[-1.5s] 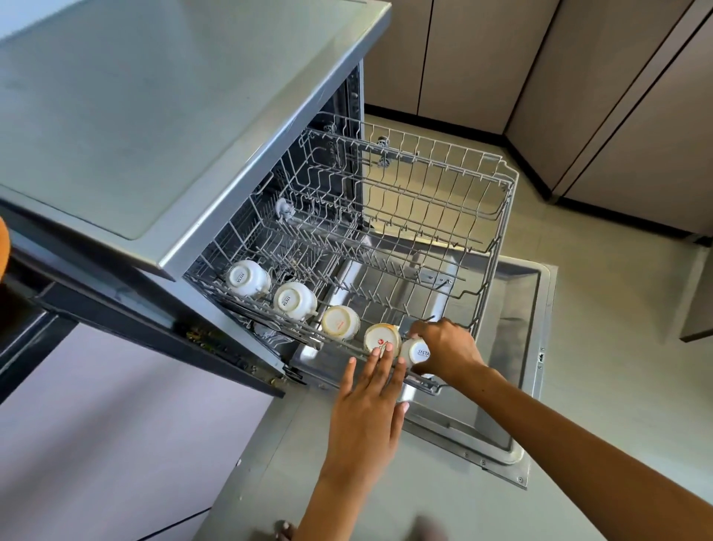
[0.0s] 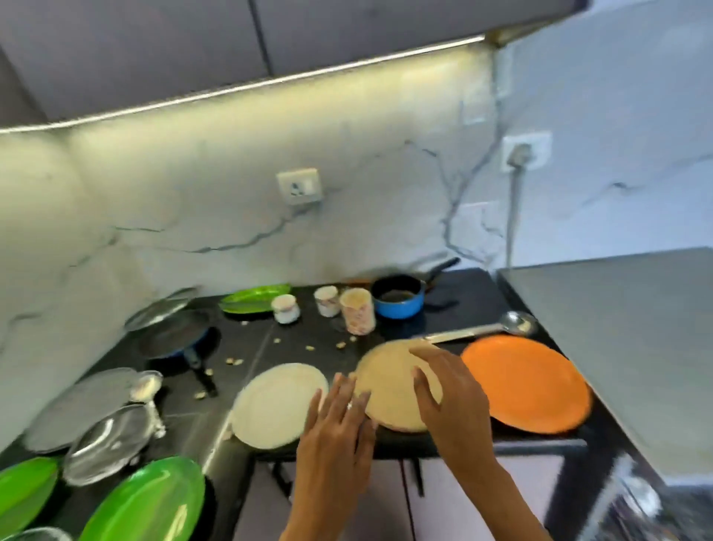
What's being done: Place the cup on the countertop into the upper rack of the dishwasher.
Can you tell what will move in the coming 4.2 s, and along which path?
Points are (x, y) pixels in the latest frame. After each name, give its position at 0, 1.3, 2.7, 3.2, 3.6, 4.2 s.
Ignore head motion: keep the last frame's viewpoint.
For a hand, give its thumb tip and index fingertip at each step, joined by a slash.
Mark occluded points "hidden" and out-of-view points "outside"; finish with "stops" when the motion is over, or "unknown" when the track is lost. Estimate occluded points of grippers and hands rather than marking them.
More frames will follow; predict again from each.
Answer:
small white cup with yellow branch pattern: (285, 309) (287, 299) outside outside outside outside
left hand: (372, 418)/(373, 398) (296, 300)/(294, 288) outside outside outside outside
right hand: (419, 371)/(413, 352) (325, 313)/(321, 300) outside outside outside outside

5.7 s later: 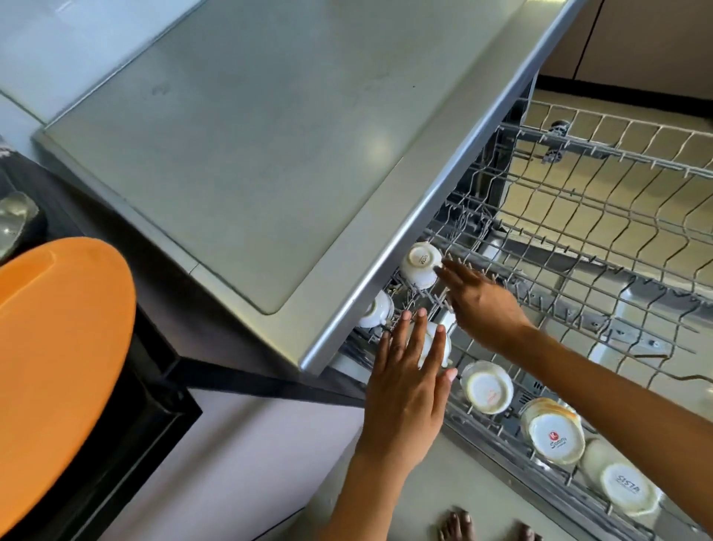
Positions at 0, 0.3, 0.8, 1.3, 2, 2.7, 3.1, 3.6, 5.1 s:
small white cup with brown floral band: hidden hidden outside outside outside hidden hidden (625, 399) (464, 276)
left hand: (449, 364)/(439, 325) (459, 460)/(451, 416) unknown
right hand: (451, 289)/(436, 257) (488, 361)/(479, 371) unknown

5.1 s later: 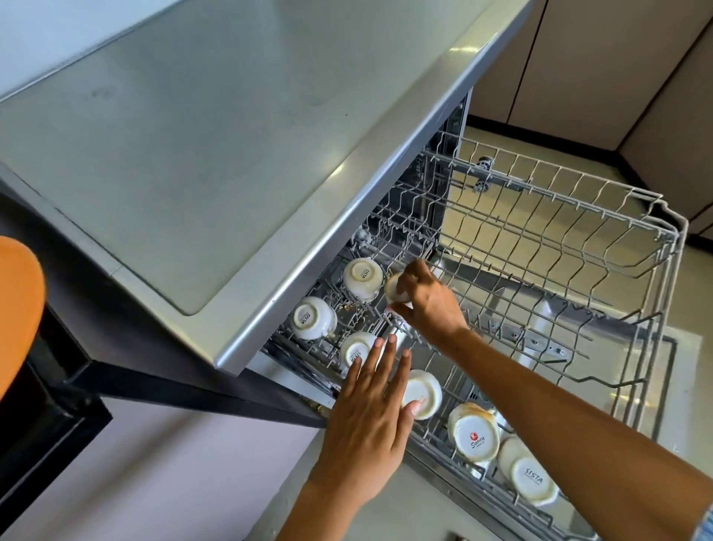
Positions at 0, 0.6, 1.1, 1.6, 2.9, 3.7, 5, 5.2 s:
large mug with red flowers: hidden hidden hidden hidden outside hidden (506, 331) (480, 333)
left hand: (412, 396)/(405, 350) (410, 395)/(406, 352) (412, 394)/(405, 357) (387, 464)/(393, 428) unknown
right hand: (391, 310)/(399, 286) (396, 314)/(410, 297) (403, 319)/(401, 297) (415, 359)/(414, 357) unknown

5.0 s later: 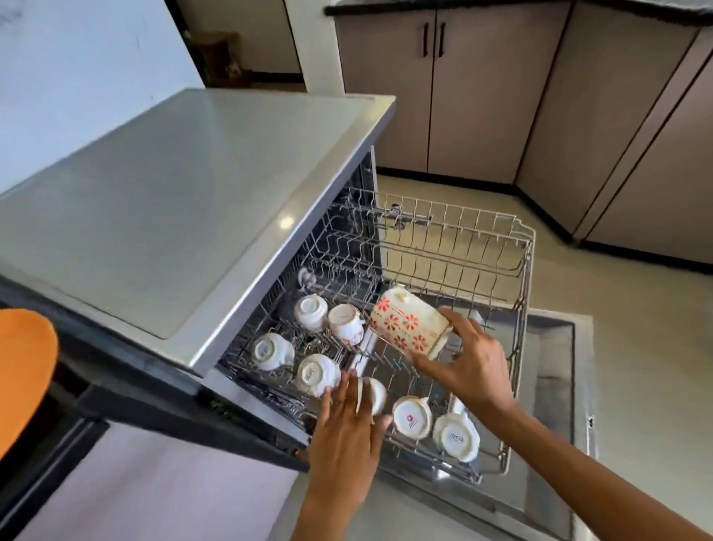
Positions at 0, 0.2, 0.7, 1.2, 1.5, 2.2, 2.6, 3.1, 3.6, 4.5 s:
large mug with red flowers: (410, 323) (398, 332) (388, 333) (389, 324) (380, 320) (384, 328) stops
left hand: (384, 405)/(367, 396) (384, 408)/(370, 382) (385, 410)/(374, 384) (383, 409)/(371, 386) (383, 408)/(371, 386) (382, 408)/(371, 385) (381, 407)/(371, 382) (381, 407)/(372, 384) (336, 451)/(318, 410) unknown
right hand: (408, 363)/(438, 316) (398, 352)/(419, 307) (376, 340)/(394, 304) (374, 323)/(399, 300) (363, 327)/(388, 301) (374, 356)/(389, 323) (375, 355)/(392, 326) (382, 371)/(387, 337) (364, 390)/(361, 364) unknown

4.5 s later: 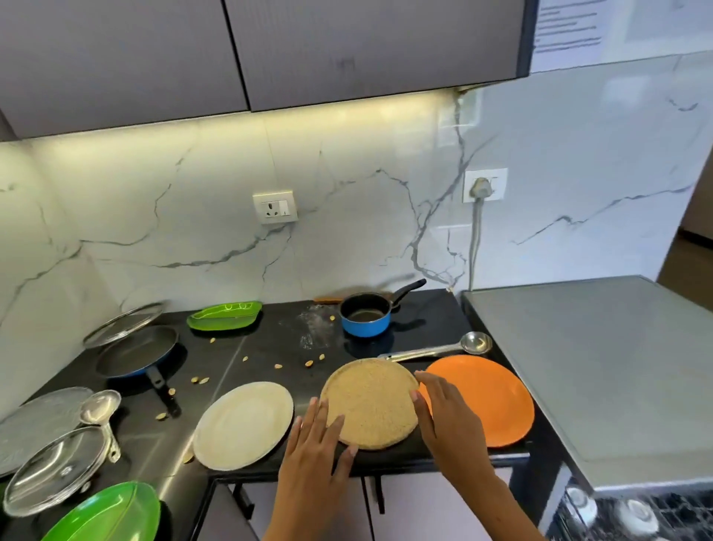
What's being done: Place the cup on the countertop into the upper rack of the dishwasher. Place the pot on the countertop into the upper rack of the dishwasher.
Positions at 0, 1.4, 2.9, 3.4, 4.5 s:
blue saucepan with black handle: (365, 315) (365, 280) outside outside outside
left hand: (349, 435)/(344, 431) (399, 296)/(410, 293) outside outside outside
right hand: (414, 393)/(412, 378) (441, 304)/(439, 306) outside outside outside

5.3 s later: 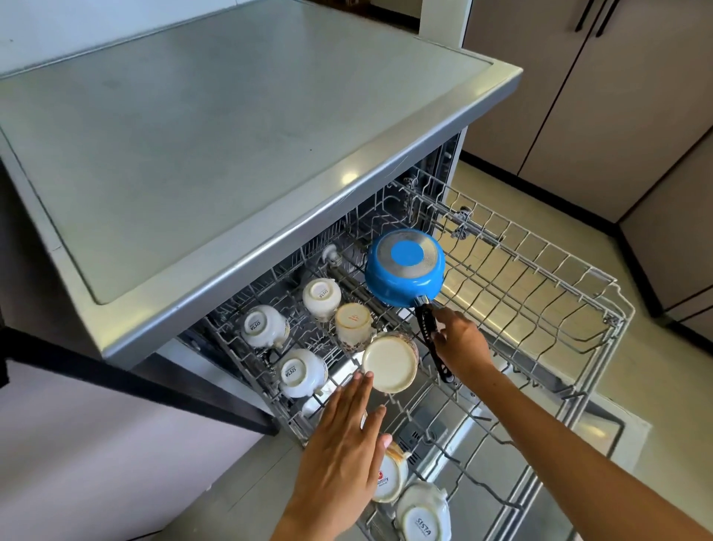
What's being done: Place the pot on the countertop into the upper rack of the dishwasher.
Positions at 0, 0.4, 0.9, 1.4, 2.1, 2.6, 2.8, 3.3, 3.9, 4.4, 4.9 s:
blue saucepan with black handle: (405, 268) (425, 284) stops
blue frying pan with dark interior: hidden hidden hidden hidden hidden hidden hidden hidden hidden (611, 320) (487, 317)
left hand: (383, 423)/(376, 419) (287, 477)/(305, 452) unknown
right hand: (433, 327)/(431, 307) (362, 449)/(352, 434) unknown

